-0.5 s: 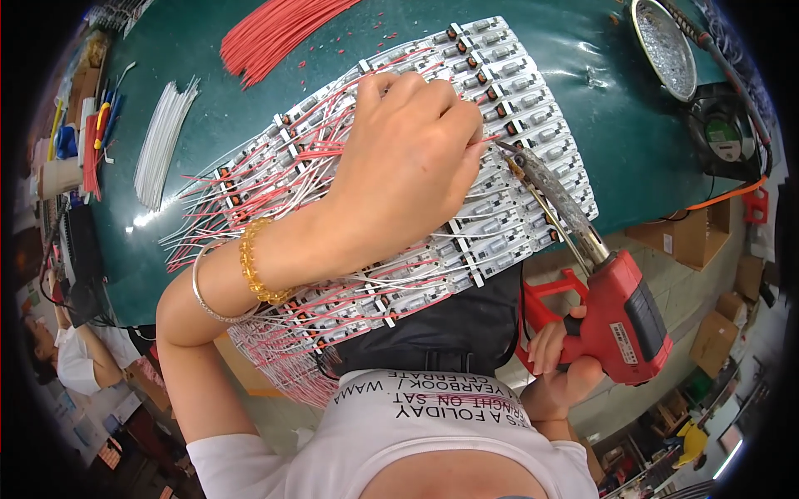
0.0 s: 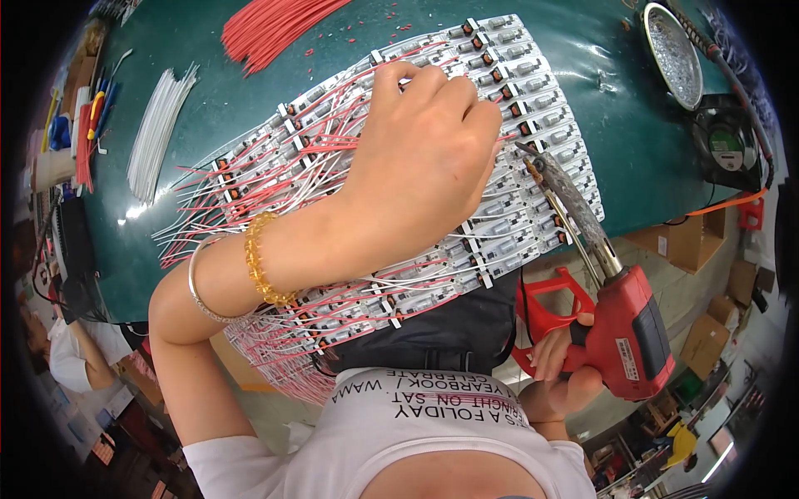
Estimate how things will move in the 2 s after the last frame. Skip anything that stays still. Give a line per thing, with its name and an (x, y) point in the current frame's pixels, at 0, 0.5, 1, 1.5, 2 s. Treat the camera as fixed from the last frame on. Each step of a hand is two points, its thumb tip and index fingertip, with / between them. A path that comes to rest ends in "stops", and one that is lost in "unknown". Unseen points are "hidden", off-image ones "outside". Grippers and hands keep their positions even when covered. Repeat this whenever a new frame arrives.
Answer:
small bunch of red wires: (335, 146) (324, 150) (301, 158) (331, 177) (341, 176)
left hand: (491, 146)/(479, 145) (484, 134)/(478, 129) (459, 86)/(471, 74) (495, 168)/(484, 165) (493, 168)/(486, 169)
right hand: (583, 385)/(581, 305) (608, 381)/(585, 291) (613, 384)/(591, 298) (604, 398)/(596, 304) (590, 382)/(581, 323)

